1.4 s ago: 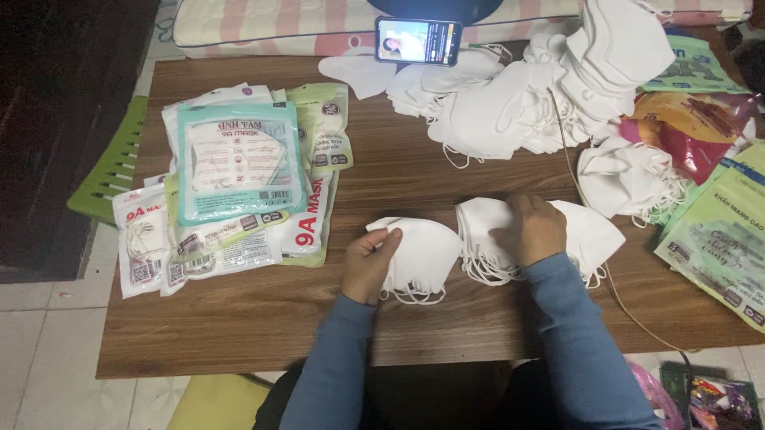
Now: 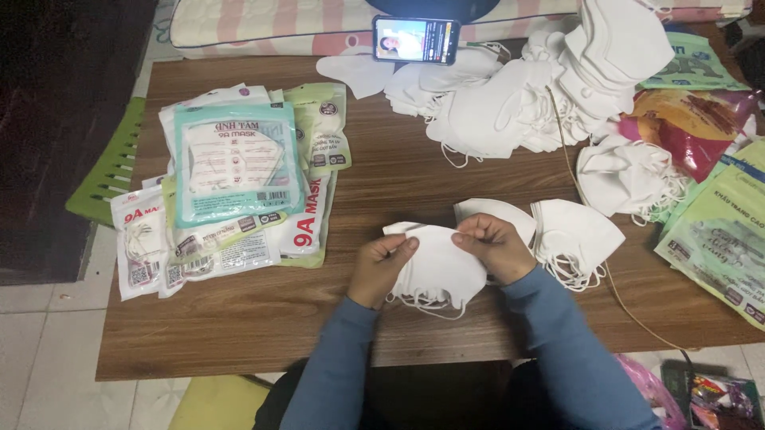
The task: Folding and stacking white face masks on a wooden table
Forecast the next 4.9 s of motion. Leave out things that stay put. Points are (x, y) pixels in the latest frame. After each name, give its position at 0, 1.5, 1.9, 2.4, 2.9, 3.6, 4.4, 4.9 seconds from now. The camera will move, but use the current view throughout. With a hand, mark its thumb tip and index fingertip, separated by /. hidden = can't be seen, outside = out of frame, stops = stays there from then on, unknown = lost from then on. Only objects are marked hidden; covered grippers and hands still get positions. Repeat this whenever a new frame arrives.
stack of white folded masks: (428, 263) (407, 247) (424, 261) (431, 264) (420, 255) stops
white folded mask: (502, 215) (491, 231) (448, 259) (440, 263) hidden hidden hidden hidden
left hand: (412, 241)/(413, 238) (393, 231)/(394, 231) (410, 238)/(412, 237) (418, 244)/(419, 241) (402, 237)/(402, 235) stops
right hand: (454, 238)/(459, 231) (502, 222)/(506, 211) (457, 245)/(458, 236) (445, 250)/(446, 243) (484, 236)/(505, 199) (505, 214)/(506, 207) (493, 233)/(505, 212) (498, 226)/(503, 216)

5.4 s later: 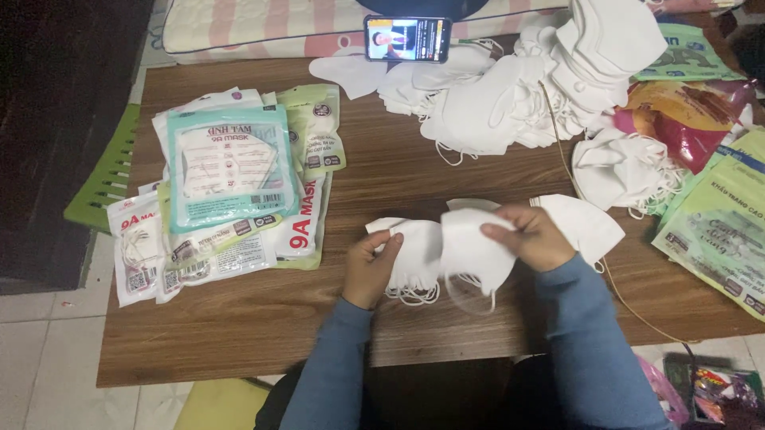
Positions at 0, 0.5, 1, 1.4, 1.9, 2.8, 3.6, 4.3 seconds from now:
stack of white folded masks: (411, 254) (428, 263) (417, 253) (421, 253) (417, 253) (428, 260) (421, 252) (422, 251)
white folded mask: (477, 247) (442, 260) hidden hidden hidden hidden hidden hidden
white folded mask: hidden (483, 220) (483, 220) (483, 220) (489, 225) (445, 257) hidden hidden
left hand: (396, 233)/(399, 232) (410, 242)/(411, 239) (396, 237)/(395, 233) (397, 237)/(398, 235) (397, 235)/(396, 234) (408, 242)/(408, 237) (396, 235)/(395, 233) (399, 236)/(398, 231)
right hand: (484, 227)/(479, 228) (444, 247)/(446, 247) (478, 225)/(485, 205) (481, 239)/(500, 195) (504, 209)/(508, 201) (450, 242)/(452, 235) (474, 243)/(491, 202) (471, 244)/(491, 211)

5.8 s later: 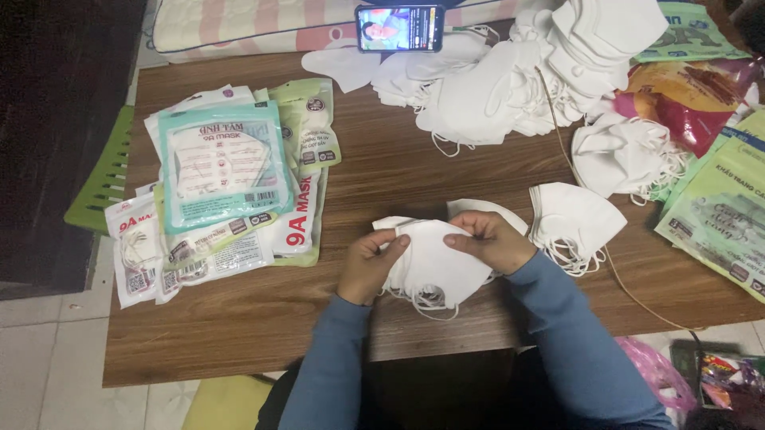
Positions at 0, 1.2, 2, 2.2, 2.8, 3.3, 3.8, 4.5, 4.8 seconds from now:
stack of white folded masks: (427, 258) (404, 236) (420, 252) (422, 252) (418, 253) (433, 260) (423, 254) stops
white folded mask: (488, 209) (488, 209) (488, 209) (478, 226) (469, 250) (441, 256) hidden hidden hidden
left hand: (406, 239)/(406, 233) (384, 227)/(380, 223) (399, 233)/(397, 229) (402, 234)/(398, 230) (401, 236)/(398, 232) (413, 242)/(409, 237) (403, 237)/(398, 233) stops
right hand: (445, 243)/(444, 239) (477, 224)/(484, 201) (478, 233)/(492, 200) (486, 212)/(490, 202) (468, 230)/(466, 220) (445, 237)/(447, 230) (479, 220)/(483, 206) (491, 218)/(496, 204) (499, 206)/(501, 198)

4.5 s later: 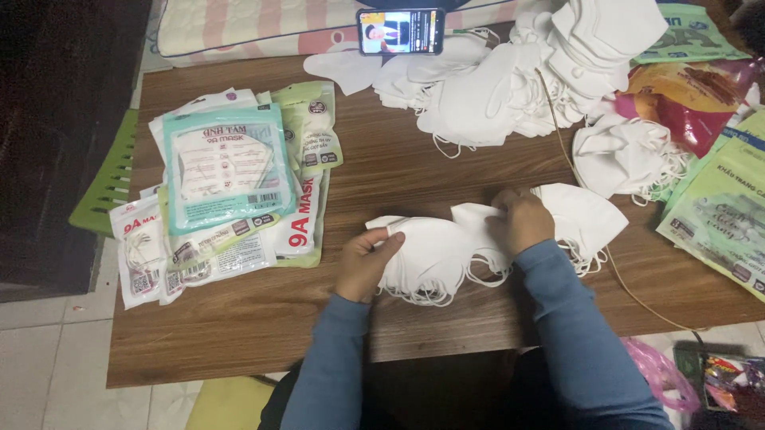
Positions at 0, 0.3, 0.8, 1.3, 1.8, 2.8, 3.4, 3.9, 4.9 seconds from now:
white folded mask: (480, 228) (482, 221) (493, 210) (446, 252) (434, 252) hidden hidden hidden hidden
white folded mask: hidden hidden hidden (490, 206) (490, 206) (490, 206) (493, 219) (462, 259) (464, 249)
left hand: (401, 236)/(398, 233) (403, 236)/(399, 232) (409, 232)/(405, 228) (412, 231)/(416, 226) (414, 233)/(419, 225) (411, 244)/(412, 224) (398, 230)/(397, 221) (420, 239)/(419, 229) (404, 235)/(405, 231)
right hand: (491, 219)/(496, 205) (499, 207)/(501, 199) (522, 184)/(525, 178) (458, 226)/(457, 221) (444, 234)/(455, 214) (483, 223)/(500, 193) (485, 214)/(496, 201) (456, 248)/(454, 239) (474, 223)/(475, 213)

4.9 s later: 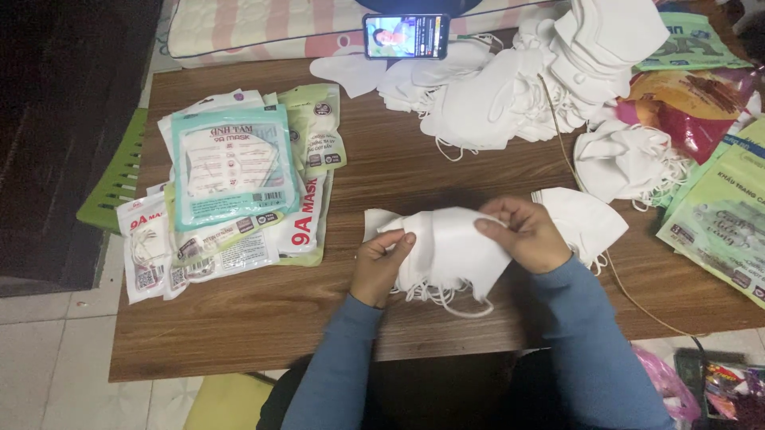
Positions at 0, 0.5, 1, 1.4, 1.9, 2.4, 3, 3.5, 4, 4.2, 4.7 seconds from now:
stack of white folded masks: (426, 254) (441, 259) (438, 263) (426, 257) (308, 221) (368, 237) (396, 249) (403, 250) (407, 249) (407, 248) (413, 259)
small stack of white folded masks: (378, 222) (378, 222) (378, 222) (378, 222) (384, 248) (408, 254) (419, 250) (412, 228) stops
white folded mask: hidden hidden hidden hidden hidden hidden hidden (465, 216) (469, 221) (477, 223) (427, 258)
left hand: (406, 236)/(407, 233) (421, 241)/(418, 235) (424, 247)/(422, 241) (414, 243)/(408, 241) (285, 201)/(303, 201) (334, 225)/(336, 236) (379, 231)/(375, 231) (387, 232)/(381, 232) (389, 231)/(390, 233) (391, 230)/(391, 234) (395, 236)/(398, 235)
right hand: (476, 226)/(477, 216) (458, 234)/(461, 228) (449, 233)/(451, 219) (447, 229)/(447, 223) (409, 256)/(406, 243) (422, 251)/(426, 243) (465, 235)/(485, 195) (463, 231)/(485, 191) (482, 212)/(485, 204) (489, 206)/(497, 196) (433, 241)/(436, 231)

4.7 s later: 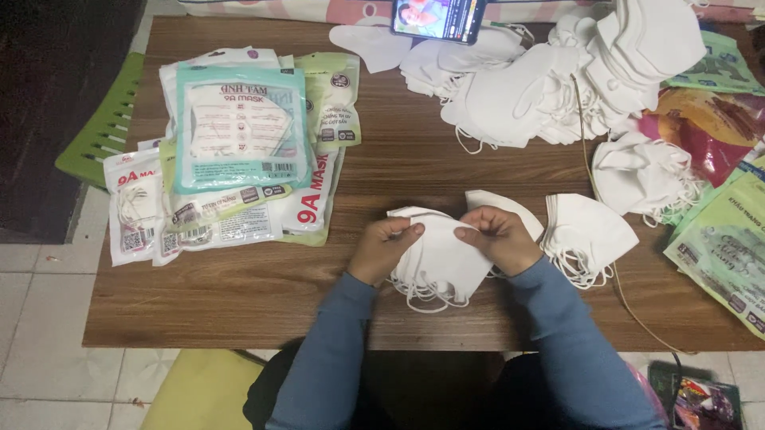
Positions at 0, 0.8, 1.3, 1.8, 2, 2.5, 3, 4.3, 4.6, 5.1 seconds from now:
stack of white folded masks: (433, 251) (437, 248) (434, 246) (428, 243) (435, 247) (444, 250) (425, 229) (426, 237) (424, 237) (432, 247)
white folded mask: hidden (492, 217) (492, 219) (488, 235) (462, 244) (453, 249) hidden hidden hidden hidden
white folded mask: hidden hidden hidden hidden hidden hidden (488, 215) (493, 220) (506, 219) (453, 244)
left hand: (418, 225)/(419, 224) (417, 223)/(417, 222) (417, 222)/(415, 223) (419, 219)/(424, 220) (424, 219)/(427, 218) (433, 224)/(436, 221) (389, 204)/(394, 200) (402, 210)/(406, 210) (402, 210)/(408, 209) (421, 218)/(424, 215)
right hand: (456, 235)/(459, 225) (503, 226)/(519, 197) (509, 214)/(518, 204) (501, 214)/(506, 207) (476, 222)/(481, 217) (460, 229)/(466, 222) (502, 223)/(516, 200) (521, 203)/(521, 198) (535, 195)/(538, 190) (471, 224)/(469, 221)

